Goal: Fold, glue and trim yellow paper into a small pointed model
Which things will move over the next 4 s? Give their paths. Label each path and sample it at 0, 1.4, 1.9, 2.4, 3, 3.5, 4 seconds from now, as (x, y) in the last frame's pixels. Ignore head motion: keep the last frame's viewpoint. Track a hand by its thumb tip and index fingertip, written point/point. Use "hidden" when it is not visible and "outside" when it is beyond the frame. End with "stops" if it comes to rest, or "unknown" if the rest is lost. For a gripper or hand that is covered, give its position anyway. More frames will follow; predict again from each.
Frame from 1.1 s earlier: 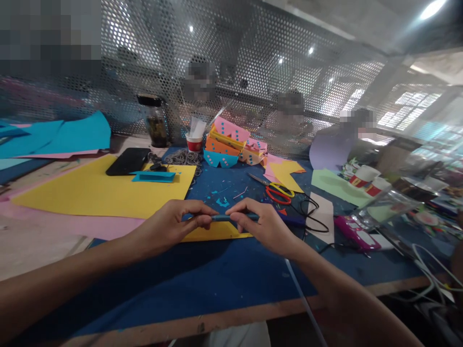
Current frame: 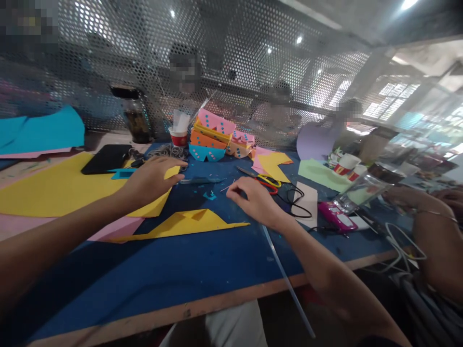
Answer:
folded yellow paper model: (190, 224) (190, 176) (188, 167) (189, 201) (198, 215) (195, 217) (193, 219)
right hand: (227, 193)/(229, 197) (226, 202)/(233, 193) (219, 196)/(233, 191) (210, 202)/(219, 201) (198, 214)/(217, 214) (198, 214)/(218, 215) (196, 218)/(218, 220)

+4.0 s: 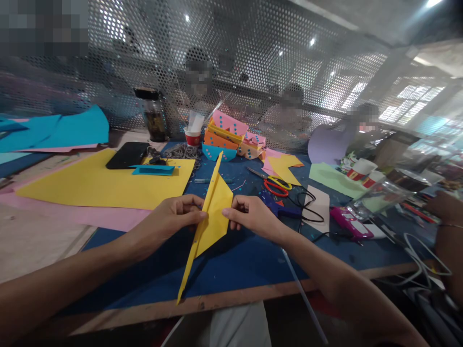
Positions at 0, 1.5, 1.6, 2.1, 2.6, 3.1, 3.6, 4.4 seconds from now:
folded yellow paper model: (211, 215) (213, 212) (213, 212) (213, 211) (213, 213) (213, 217) (214, 225) (213, 227)
left hand: (213, 218)/(207, 213) (214, 223)/(209, 209) (214, 223)/(208, 209) (217, 219)/(207, 208) (214, 219)/(207, 208) (214, 222)/(203, 216) (210, 226)/(208, 228) (199, 243)/(206, 248)
right hand: (212, 214)/(231, 218) (221, 209)/(231, 214) (220, 208)/(230, 214) (214, 210)/(231, 207) (218, 213)/(226, 210) (220, 217)/(223, 217) (220, 221)/(223, 221) (218, 229)/(218, 230)

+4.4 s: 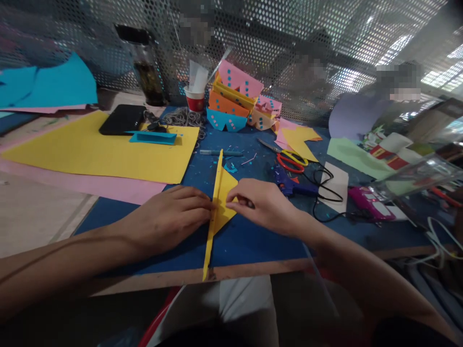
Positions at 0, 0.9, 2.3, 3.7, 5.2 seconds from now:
folded yellow paper model: (221, 201) (223, 201) (221, 196) (219, 192) (221, 187)
left hand: (207, 217)/(215, 222) (198, 217)/(213, 222) (213, 225)/(215, 218) (202, 218)/(215, 222) (199, 219)/(213, 221)
right hand: (227, 204)/(227, 205) (211, 265)/(215, 257) (216, 227)/(221, 227) (213, 223)/(221, 226) (216, 214)/(225, 215)

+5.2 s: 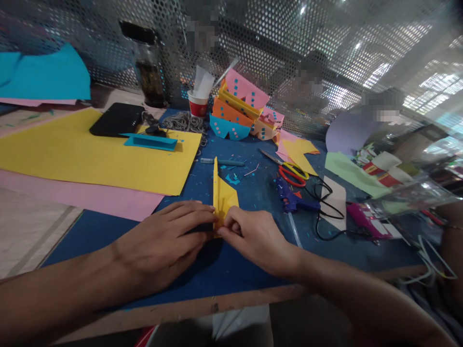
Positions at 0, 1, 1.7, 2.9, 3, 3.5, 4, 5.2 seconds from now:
scissors with red and yellow handles: (286, 169) (286, 169) (286, 169) (283, 166) (282, 167) (298, 148) (320, 148) (258, 200)
left hand: (201, 236)/(215, 239) (191, 237)/(215, 234) (192, 240)/(218, 236) (190, 233)/(220, 235) (190, 233)/(220, 236) (190, 230)/(219, 233) (187, 226)/(219, 231) (187, 222)/(218, 232)
right hand: (217, 229)/(226, 231) (225, 243)/(223, 243) (220, 251)/(225, 256) (289, 172)/(287, 165) (288, 173)/(287, 164) (291, 153)/(298, 153) (298, 149)/(297, 161) (216, 236)/(228, 231)

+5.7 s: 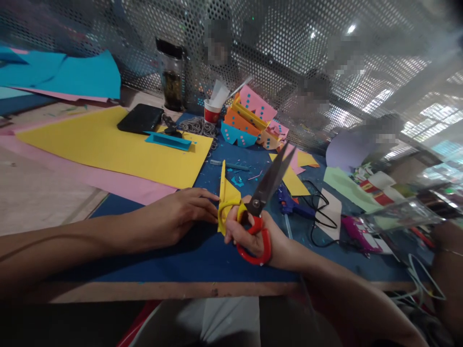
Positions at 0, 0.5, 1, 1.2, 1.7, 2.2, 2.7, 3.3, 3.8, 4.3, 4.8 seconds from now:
scissors with red and yellow handles: (255, 207) (251, 204) (250, 206) (254, 209) (255, 207) (253, 208) (253, 205) (256, 207) (250, 209) (243, 211) (246, 210)
right hand: (219, 234)/(232, 232) (217, 231)/(230, 234) (215, 232)/(228, 237) (216, 232)/(228, 238) (215, 228)/(229, 243) (223, 221)/(233, 241) (228, 220)/(238, 241) (223, 222)/(232, 240) (213, 226)/(226, 243) stops

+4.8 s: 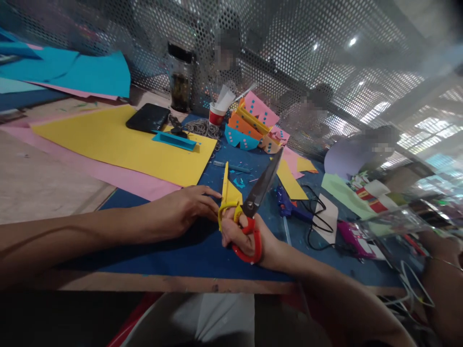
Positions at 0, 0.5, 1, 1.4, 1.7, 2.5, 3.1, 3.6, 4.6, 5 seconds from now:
folded yellow paper model: (230, 195) (229, 198) (230, 200) (232, 204) (232, 203) (233, 205) (231, 209) (224, 212) (226, 185) (221, 194)
scissors with red and yellow handles: (249, 209) (254, 206) (258, 203) (289, 168) (296, 173) (306, 182) stops
left hand: (198, 209)/(220, 226) (191, 211)/(221, 224) (192, 209)/(221, 223) (202, 212)/(224, 225) (199, 211)/(222, 222) (213, 212)/(221, 216) (216, 226)/(223, 225) (208, 207)/(210, 211) (209, 175)/(201, 147) (211, 177)/(205, 151)
right hand: (218, 224)/(225, 239) (224, 222)/(236, 237) (227, 220)/(243, 230) (282, 175)/(291, 171) (293, 177)/(297, 173) (263, 176)/(259, 176) (250, 184)/(244, 184) (238, 190)/(232, 190) (249, 192)/(253, 187) (246, 201)/(250, 195)

